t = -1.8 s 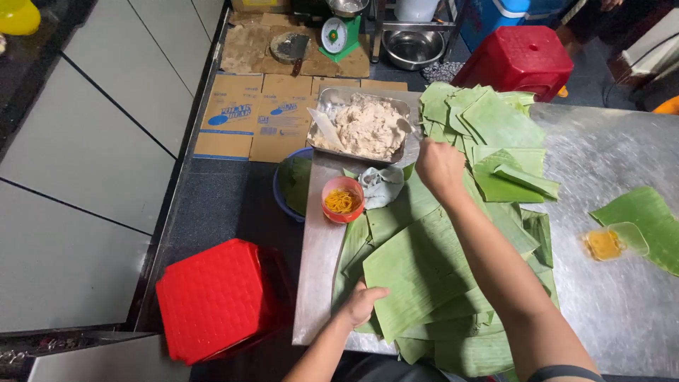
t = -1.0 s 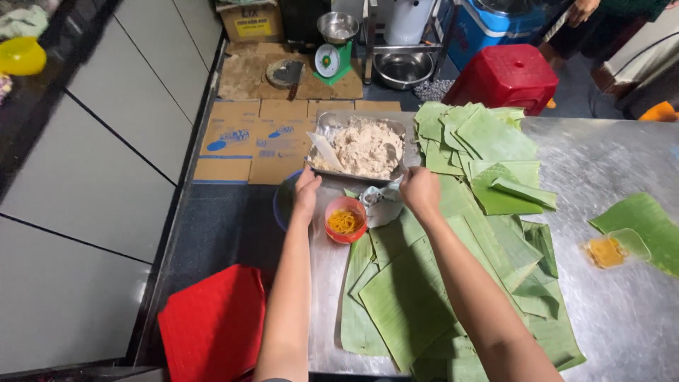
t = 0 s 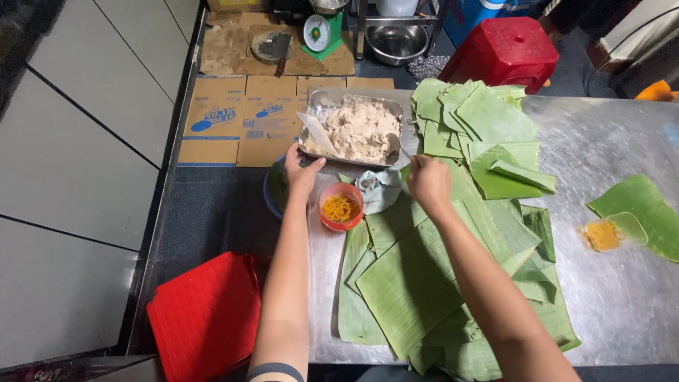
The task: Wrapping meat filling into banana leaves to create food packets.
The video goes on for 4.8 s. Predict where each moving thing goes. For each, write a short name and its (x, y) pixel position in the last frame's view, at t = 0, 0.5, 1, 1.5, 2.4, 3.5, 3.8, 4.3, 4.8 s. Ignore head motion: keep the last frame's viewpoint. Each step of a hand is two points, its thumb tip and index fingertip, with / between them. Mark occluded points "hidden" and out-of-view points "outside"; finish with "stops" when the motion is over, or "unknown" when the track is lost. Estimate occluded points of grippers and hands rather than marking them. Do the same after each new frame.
metal spoon: (402, 150) (394, 152) (392, 155) (409, 154) (406, 144) (410, 158) stops
left hand: (325, 162)/(295, 145) (325, 171)/(275, 151) (324, 170)/(276, 151) (296, 231)/(294, 230) (312, 255)/(300, 229) (321, 177)/(305, 158) (321, 143)/(318, 161) (330, 152)/(324, 165) (321, 167)/(315, 163)
right hand: (412, 165)/(409, 165) (404, 164)/(401, 165) (405, 165)/(397, 171) (427, 157)/(418, 161) (419, 158)/(417, 156) (418, 178)/(419, 172) stops

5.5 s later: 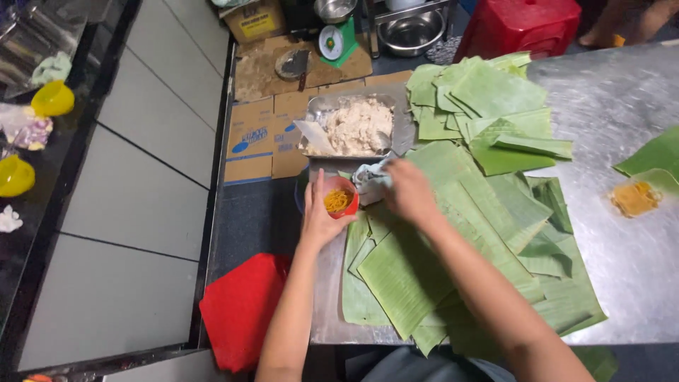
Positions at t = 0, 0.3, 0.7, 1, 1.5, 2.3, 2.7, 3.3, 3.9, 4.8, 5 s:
metal spoon: (394, 152) (394, 152) (394, 152) (394, 152) (394, 152) (394, 152) (394, 152) (392, 152) (378, 134) (380, 122) (371, 140)
light blue cloth: (370, 181) (371, 176) (373, 173) (416, 184) (430, 252) (538, 336) (595, 173) (592, 166) stops
left hand: (358, 221)/(319, 168) (355, 216)/(312, 171) (349, 224)/(302, 179) (361, 208)/(324, 158) (424, 254)/(427, 248) (492, 329)/(504, 330) (421, 279)/(428, 262) (363, 295)/(347, 285) (369, 290)/(348, 265) stops
right hand: (382, 185)/(382, 170) (375, 195)/(375, 181) (390, 182)/(386, 171) (439, 192)/(438, 182) (450, 253)/(447, 242) (545, 349)/(572, 343) (599, 197)/(614, 174) (406, 166)/(416, 167) (397, 143)/(398, 140) (394, 122)/(415, 130) (396, 129)/(399, 147)

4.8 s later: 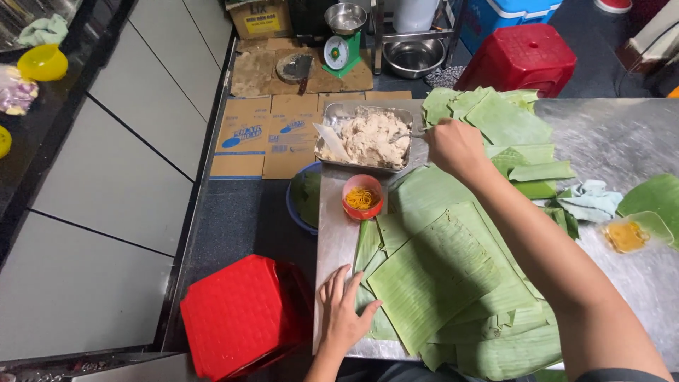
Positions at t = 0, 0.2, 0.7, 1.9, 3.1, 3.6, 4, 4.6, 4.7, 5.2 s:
metal spoon: (408, 135) (397, 152) (402, 157) (409, 168) (480, 192) (492, 265) (493, 284) (493, 269) (500, 269) (506, 261)
rectangular banana leaf piece: (433, 276) (433, 276) (433, 276) (433, 276) (433, 276) (438, 277) (451, 253) (468, 261) (468, 261) (461, 260)
dollop of meat paste: hidden hidden hidden hidden (454, 181) (460, 256) (463, 274) (462, 261) (468, 261) (469, 253)
left hand: (380, 301)/(362, 274) (380, 300)/(362, 273) (378, 299)/(360, 274) (380, 299)/(362, 272) (406, 288)/(386, 252) (401, 283)/(391, 259) (423, 290)/(410, 268) (453, 296)/(450, 271) (458, 297)/(459, 267) (439, 295)/(439, 270)
right hand: (420, 136)/(439, 147) (420, 144)/(422, 162) (415, 140)/(419, 154) (421, 162)/(427, 173) (504, 197)/(500, 218) (510, 269)/(522, 293) (507, 286)/(509, 308) (512, 276)/(510, 298) (519, 278)/(515, 298) (516, 284)/(514, 278)

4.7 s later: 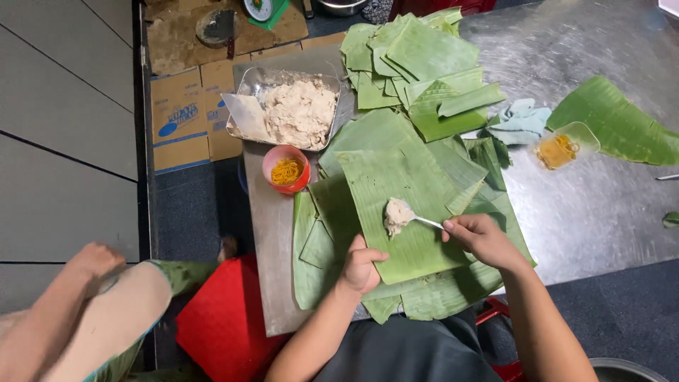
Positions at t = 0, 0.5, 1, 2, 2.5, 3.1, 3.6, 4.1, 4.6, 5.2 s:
metal spoon: (422, 220) (429, 209) (429, 222) (455, 223) (454, 250) (469, 247) (418, 238) (420, 240) (414, 238) (453, 226)
rectangular banana leaf piece: (400, 214) (399, 212) (404, 224) (435, 227) (430, 229) (405, 213) (382, 202) (392, 216) (396, 217) (396, 245)
dollop of meat paste: (397, 215) (402, 205) (408, 215) (430, 223) (428, 238) (395, 213) (386, 212) (389, 215) (391, 217) (380, 240)
left hand: (392, 254)/(391, 223) (381, 251)/(379, 226) (396, 258)/(389, 231) (415, 272)/(421, 235) (406, 272)/(410, 231) (384, 248)/(377, 215) (385, 248)/(375, 220) (383, 250)/(375, 223) (375, 253)/(366, 226) (348, 255)/(361, 223)
right hand: (446, 223)/(445, 243) (446, 228)/(444, 222) (445, 238)/(443, 230) (485, 244)/(486, 230) (484, 253)/(478, 246) (506, 258)/(503, 246) (457, 261)/(450, 244) (462, 253)/(455, 242) (458, 246)/(446, 244) (487, 242)/(488, 229)

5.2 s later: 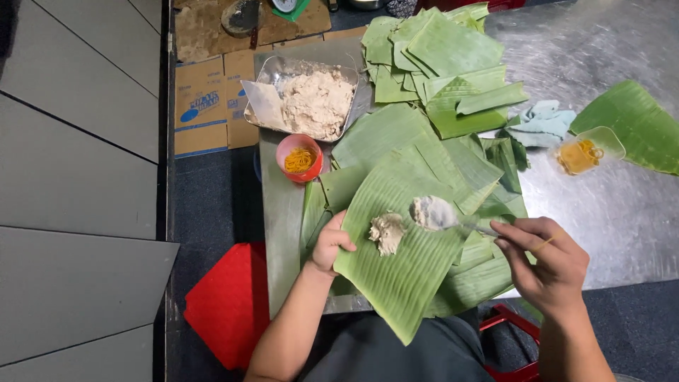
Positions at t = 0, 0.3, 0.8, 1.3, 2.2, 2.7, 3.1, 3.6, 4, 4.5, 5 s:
metal spoon: (463, 222) (449, 208) (346, 130) (354, 132) stops
rectangular banana leaf piece: (403, 239) (402, 228) (365, 248) (420, 254) (545, 215) (518, 222) (427, 231) (419, 229) (417, 234) (410, 239) (420, 237)
broad pale banana leaf piece: hidden hidden (378, 185) (378, 185) (408, 206) (407, 200) (410, 171) stops
dollop of meat paste: (387, 232) (390, 234) (359, 256) (416, 262) (551, 202) (517, 212) (423, 224) (407, 233) (407, 233) (399, 247) (405, 236)
left hand: (355, 244)/(370, 214) (354, 251)/(369, 218) (333, 280)/(342, 246) (379, 263)/(399, 231) (416, 271)/(412, 239) (368, 241)/(382, 243) (359, 231)/(372, 214) (358, 270)/(378, 261) (359, 266)/(376, 259) (358, 259)/(362, 258) (395, 245)/(384, 243)
right hand: (496, 239)/(497, 226) (481, 227)/(477, 215) (361, 133)/(363, 124) (529, 245)/(467, 237) (641, 251)/(577, 182) (589, 250)/(552, 196) (452, 233)/(429, 235) (431, 291)/(430, 284) (461, 262)/(453, 261) (441, 271)/(437, 265) (448, 252)/(453, 256)

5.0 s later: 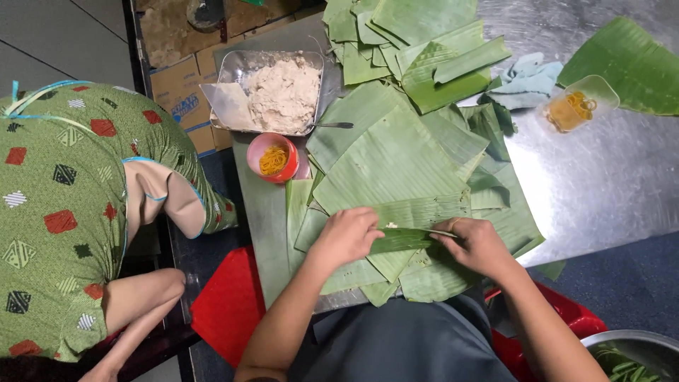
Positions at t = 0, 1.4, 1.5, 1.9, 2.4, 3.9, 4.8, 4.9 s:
rectangular banana leaf piece: (405, 225) (404, 202) (403, 203) (405, 200) (401, 209) (409, 214) (406, 226) (406, 226)
left hand: (381, 236)/(370, 235) (377, 212)/(376, 206) (377, 215)/(376, 208) (376, 217)/(376, 209) (373, 227)/(375, 209) (387, 235)/(373, 206) (385, 255)/(392, 238) (380, 252)/(388, 242)
right hand: (435, 237)/(441, 240) (373, 250)/(378, 211) (374, 251)/(378, 213) (375, 245)/(377, 215) (383, 248)/(382, 221) (397, 245)/(395, 232) (410, 256)/(406, 242) (415, 257)/(412, 239)

